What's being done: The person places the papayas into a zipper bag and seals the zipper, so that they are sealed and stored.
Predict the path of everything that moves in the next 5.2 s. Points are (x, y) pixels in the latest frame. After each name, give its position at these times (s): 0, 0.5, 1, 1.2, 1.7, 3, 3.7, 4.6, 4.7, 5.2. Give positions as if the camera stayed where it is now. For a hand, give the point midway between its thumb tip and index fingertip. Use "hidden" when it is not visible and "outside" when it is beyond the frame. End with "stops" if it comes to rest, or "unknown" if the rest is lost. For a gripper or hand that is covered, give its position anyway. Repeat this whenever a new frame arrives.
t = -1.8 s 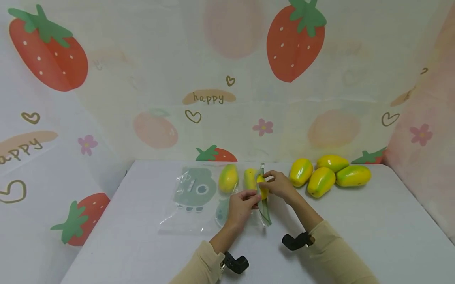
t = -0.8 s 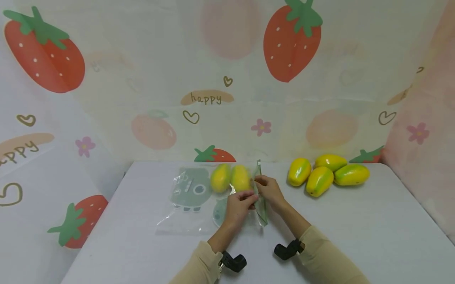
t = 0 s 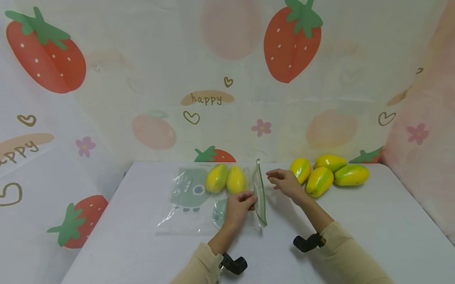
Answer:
right hand: (263, 174) (274, 169) (288, 166) (296, 166) (315, 165) (336, 171) (337, 175) (341, 178) stops

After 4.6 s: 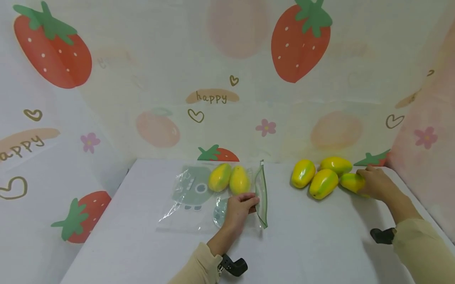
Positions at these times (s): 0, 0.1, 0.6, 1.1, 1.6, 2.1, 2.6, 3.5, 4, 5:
yellow-green papaya: (355, 183) (357, 185) (359, 187) (352, 182) (338, 178) (321, 178) (308, 177) (288, 181) (279, 183) (261, 185)
right hand: (346, 180) (348, 181) (347, 181) (341, 176) (329, 171) (315, 170) (302, 170) (284, 174) (275, 175) (260, 178)

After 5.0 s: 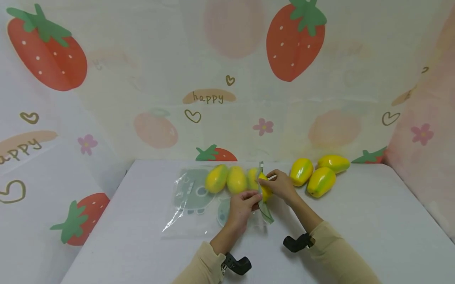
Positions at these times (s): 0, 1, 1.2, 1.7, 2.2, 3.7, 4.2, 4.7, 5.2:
yellow-green papaya: (217, 179) (205, 181) (204, 180) (198, 181) stops
yellow-green papaya: (237, 181) (226, 180) (225, 181) (220, 181) stops
yellow-green papaya: (259, 185) (246, 180) (244, 179) (241, 181) stops
left hand: (257, 190) (255, 191) (253, 190) (251, 191) (251, 194) (250, 197) stops
right hand: (258, 177) (252, 179) (251, 180) (252, 181) (265, 174) (306, 159) (320, 163) (323, 170) (319, 172)

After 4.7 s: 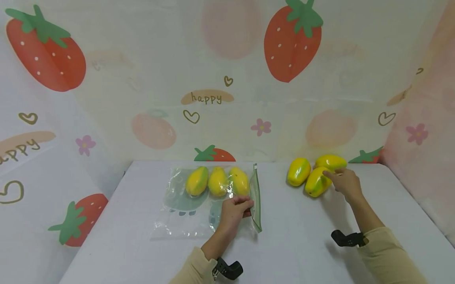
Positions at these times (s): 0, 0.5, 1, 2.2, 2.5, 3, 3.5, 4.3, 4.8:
yellow-green papaya: (318, 182) (318, 182) (318, 182) (320, 181) (321, 181) (313, 177) (306, 176) (294, 177) (285, 180)
right hand: (320, 170) (317, 172) (316, 174) (317, 172) (316, 170) (309, 167) (302, 166) (290, 166) (282, 170)

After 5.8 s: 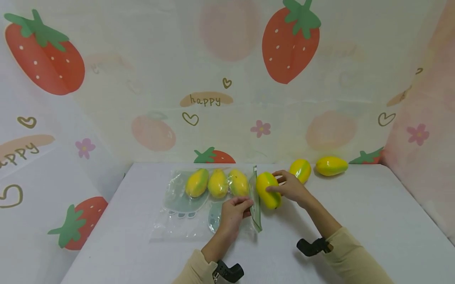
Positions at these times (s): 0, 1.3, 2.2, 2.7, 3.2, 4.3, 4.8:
yellow-green papaya: (197, 183) (187, 185) (179, 187) (175, 187) stops
yellow-green papaya: (218, 184) (208, 183) (200, 184) (196, 186) stops
yellow-green papaya: (239, 184) (228, 183) (222, 183) (217, 184) stops
yellow-green papaya: (268, 191) (256, 193) (244, 187) (238, 184) stops
right hand: (264, 179) (251, 187) (249, 186) (246, 183) (249, 183) (278, 170) (291, 166)

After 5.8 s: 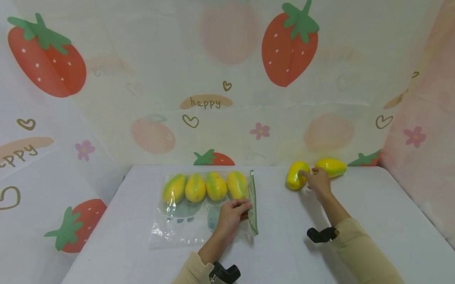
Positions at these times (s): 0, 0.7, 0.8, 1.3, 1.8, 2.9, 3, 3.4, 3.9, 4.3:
yellow-green papaya: (298, 176) (295, 174) (294, 174) (293, 173) (290, 173) (277, 188) (277, 190) (274, 195) (269, 205) (268, 212)
right hand: (299, 168) (293, 169) (292, 169) (291, 167) (287, 167) (274, 181) (274, 182) (270, 188) (264, 196) (260, 203)

